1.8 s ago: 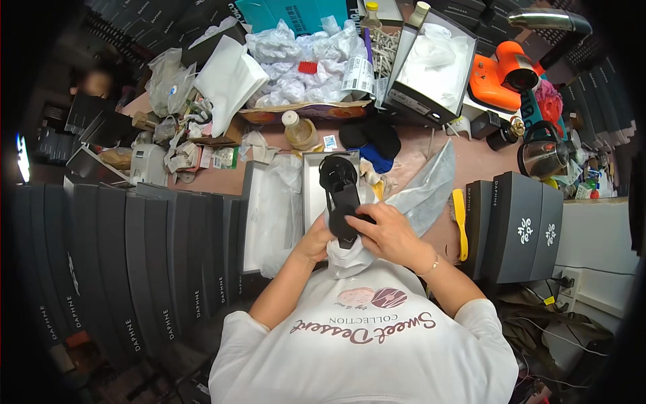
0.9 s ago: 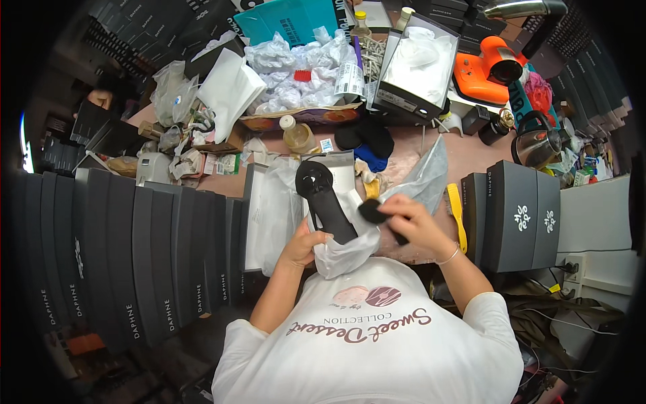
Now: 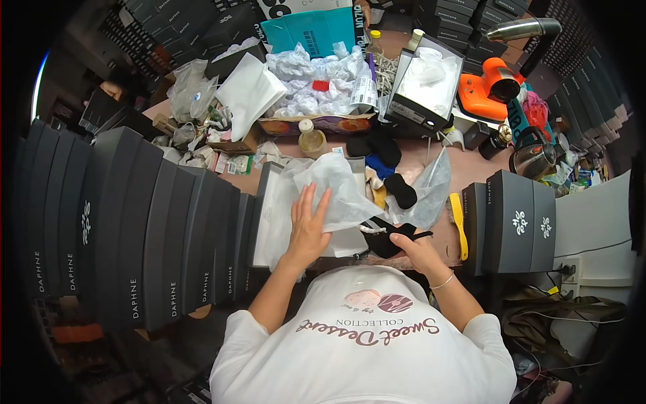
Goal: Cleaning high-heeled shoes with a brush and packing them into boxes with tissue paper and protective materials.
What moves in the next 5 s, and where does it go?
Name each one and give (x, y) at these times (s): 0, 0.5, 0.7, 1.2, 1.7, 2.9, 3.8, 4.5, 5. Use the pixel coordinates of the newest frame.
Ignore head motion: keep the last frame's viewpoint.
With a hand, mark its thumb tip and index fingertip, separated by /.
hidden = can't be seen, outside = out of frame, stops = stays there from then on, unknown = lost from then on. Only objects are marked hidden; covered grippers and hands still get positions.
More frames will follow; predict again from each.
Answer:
black high-heeled sandal: (385, 237) (397, 227) (410, 221) (451, 215) (448, 209) stops
white dust bag: (338, 192) (365, 186) (398, 185) (453, 210) stops
long white tissue paper sheet: (283, 207) (283, 207) (283, 207) (283, 207) (283, 207) (283, 207) (286, 224) (314, 190) (371, 204)
bunch of small packets and cards: hidden (320, 237) (320, 237) (345, 224) (339, 229) (317, 245) (317, 264) (298, 280) hidden
left hand: (322, 224)/(331, 195) (374, 239)/(387, 225) (401, 248)/(415, 235) (332, 231)/(336, 220) (333, 242)/(336, 241) (319, 240)/(322, 235) (313, 258)/(319, 253) (299, 275)/(297, 271) (270, 226)/(268, 225)
right hand: (391, 236)/(385, 232) (405, 219)/(390, 211) (406, 232)/(400, 225) (446, 245)/(453, 237) (350, 223)/(350, 220) (346, 181)/(340, 174) (310, 204)/(307, 187) (363, 129)/(358, 128) (478, 144)/(484, 145)

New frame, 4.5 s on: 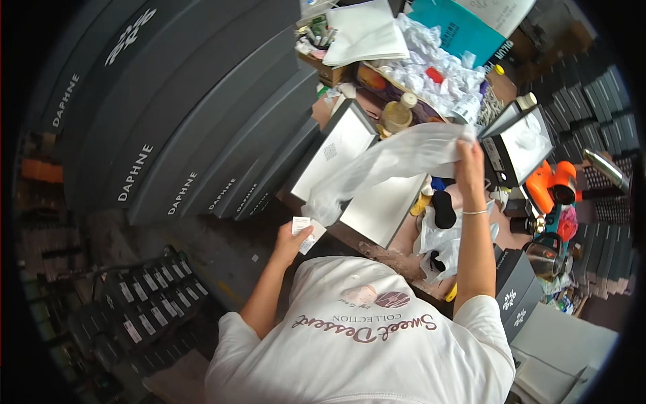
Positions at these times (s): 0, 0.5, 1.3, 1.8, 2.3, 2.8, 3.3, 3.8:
white dust bag: (444, 258) (444, 258) (444, 258) (444, 258) (444, 258) (444, 258) (444, 258) (465, 261)
gray shoebox base with white interior: (384, 207) (384, 207) (384, 207) (384, 207) (387, 188) (389, 182) (384, 200) (384, 200)
long white tissue paper sheet: (389, 162) (426, 209) (399, 201) (403, 200) (400, 202) (378, 181) (367, 194) (367, 194)
bunch of small packets and cards: (307, 231) hidden hidden (406, 191) stops
left hand: (310, 226)/(310, 222) (321, 166)/(318, 163) (360, 144)/(362, 142) (386, 177)/(382, 156) (371, 178)/(365, 161) (356, 167)/(360, 154) (381, 213)/(389, 187) (461, 250)/(466, 247)
right hand: (462, 143)/(456, 138) (526, 221)/(527, 225) (357, 229)/(364, 189) (364, 218)/(367, 206) (357, 215)/(365, 195) (395, 213)/(419, 193) (432, 258)/(445, 243) (489, 275)/(492, 269)

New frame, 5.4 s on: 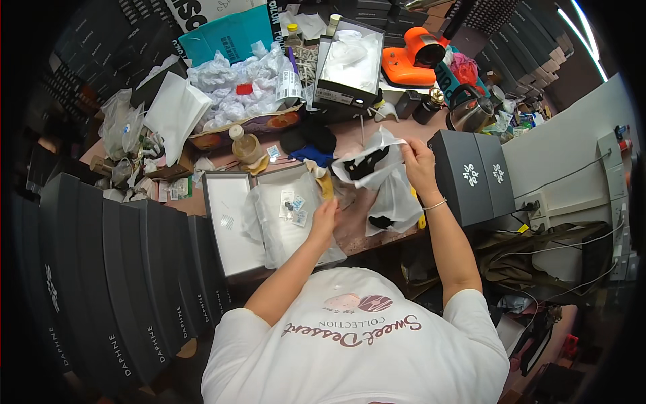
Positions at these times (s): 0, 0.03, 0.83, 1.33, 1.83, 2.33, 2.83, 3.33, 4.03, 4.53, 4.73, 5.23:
black high-heeled sandal: (389, 210) (389, 210) (389, 210) (389, 210) (389, 210) (389, 210) (389, 210) (389, 210) (389, 210) (395, 189) (369, 192) (295, 233)
white dust bag: (394, 204) (394, 204) (394, 204) (394, 204) (394, 204) (394, 204) (394, 204) (394, 204) (394, 204) (395, 184) (368, 185) (292, 232)
black sandal in white dust bag: (367, 163) (367, 158) (339, 249) (327, 207) (395, 206) (284, 223) (283, 224) (278, 223) (283, 215) hidden hidden hidden
long white tissue paper sheet: (288, 222) (288, 222) (288, 222) (288, 222) (288, 222) (288, 222) (302, 226) (259, 231) (301, 223) (302, 216) stops
bunch of small packets and cards: (293, 208) (293, 208) (293, 208) (296, 210) (298, 211) (263, 204) (289, 200) (289, 200) hidden hidden hidden hidden
left hand: (335, 200)/(341, 201) (333, 195)/(341, 199) (298, 217)/(328, 225) (311, 243)/(295, 209) (288, 207)/(292, 198) (262, 212)/(259, 193) (268, 244)/(258, 243) (223, 214)/(227, 211) (313, 245)/(300, 216) (318, 203)/(320, 200) (338, 195)/(368, 210) (261, 237)/(244, 204)
right hand: (398, 152)/(395, 145) (400, 148)/(397, 140) (341, 301)/(340, 301) (362, 248)/(351, 254) (403, 223)/(383, 213) (290, 234)/(296, 206) (292, 243)/(296, 216) (297, 249)/(298, 239) (359, 228)/(354, 214) (419, 168)/(414, 165) (386, 200)/(377, 195) (328, 263)/(321, 222)

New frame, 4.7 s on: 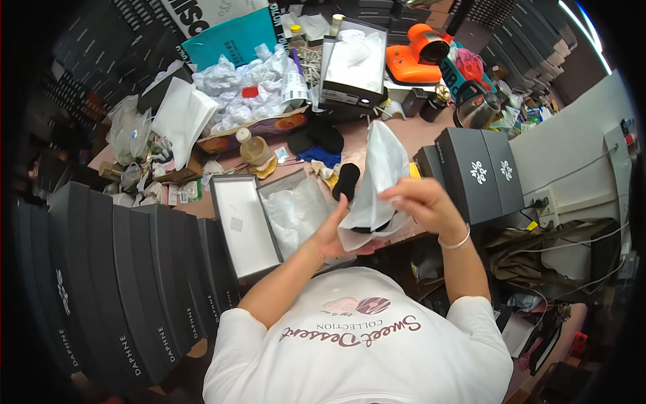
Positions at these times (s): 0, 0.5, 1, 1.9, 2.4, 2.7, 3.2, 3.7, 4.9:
black high-heeled sandal: (376, 194) (306, 235) (302, 223) (300, 218) hidden hidden hidden hidden hidden
white dust bag: (376, 187) (301, 234) (300, 221) (297, 217) hidden hidden hidden hidden hidden
gray shoebox base with white interior: (300, 217) (300, 217) (300, 217) (300, 217) (300, 217) (300, 217) (300, 217) (300, 217) (336, 230)
gray shoebox lid with white logo: (243, 225) (243, 225) (243, 225) (243, 225) (243, 225) (243, 225) (247, 221) (249, 220) (344, 225)
long white tissue paper sheet: (298, 215) (298, 215) (333, 221) (347, 211) (286, 224) (283, 225) (300, 231) (312, 252) hidden
left hand: (346, 197)/(376, 212) (271, 239)/(254, 205) (318, 214)/(291, 210) (326, 239)/(303, 220) (316, 263)/(294, 249) (327, 269)/(315, 252) (319, 259)/(291, 250) (301, 286)/(299, 280) (306, 251)/(309, 241)
right hand: (393, 202)/(384, 198) (337, 264)/(330, 223) (342, 228)/(344, 217) (365, 225)/(358, 214) (297, 242)/(293, 229) (283, 244)/(278, 237) (276, 202)/(277, 198) (267, 214)/(277, 203) (366, 253)/(370, 221)

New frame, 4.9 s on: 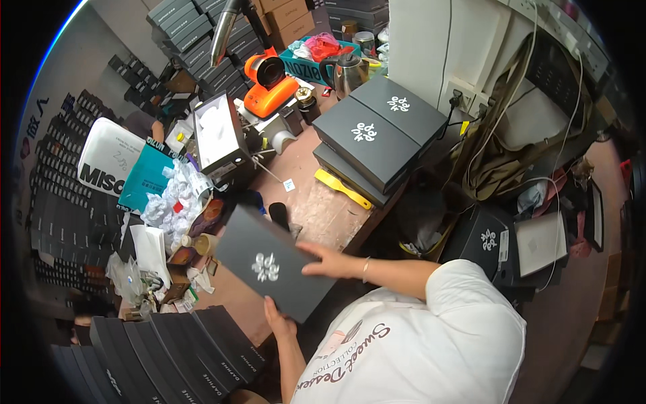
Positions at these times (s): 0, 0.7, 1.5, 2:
gray shoebox base with white interior: (273, 269) (397, 99) hidden hidden
gray shoebox lid with white logo: (268, 264) (390, 88) (392, 104) (392, 104)
closed gray shoebox with label: hidden hidden (133, 395) (122, 364)
left hand: (267, 297)/(272, 287) (341, 293)/(329, 282) (261, 371)/(250, 363) (124, 398)/(117, 388)
right hand: (305, 272)/(298, 244) (397, 116)/(381, 89) (164, 389)/(159, 395) (115, 340)/(120, 316)

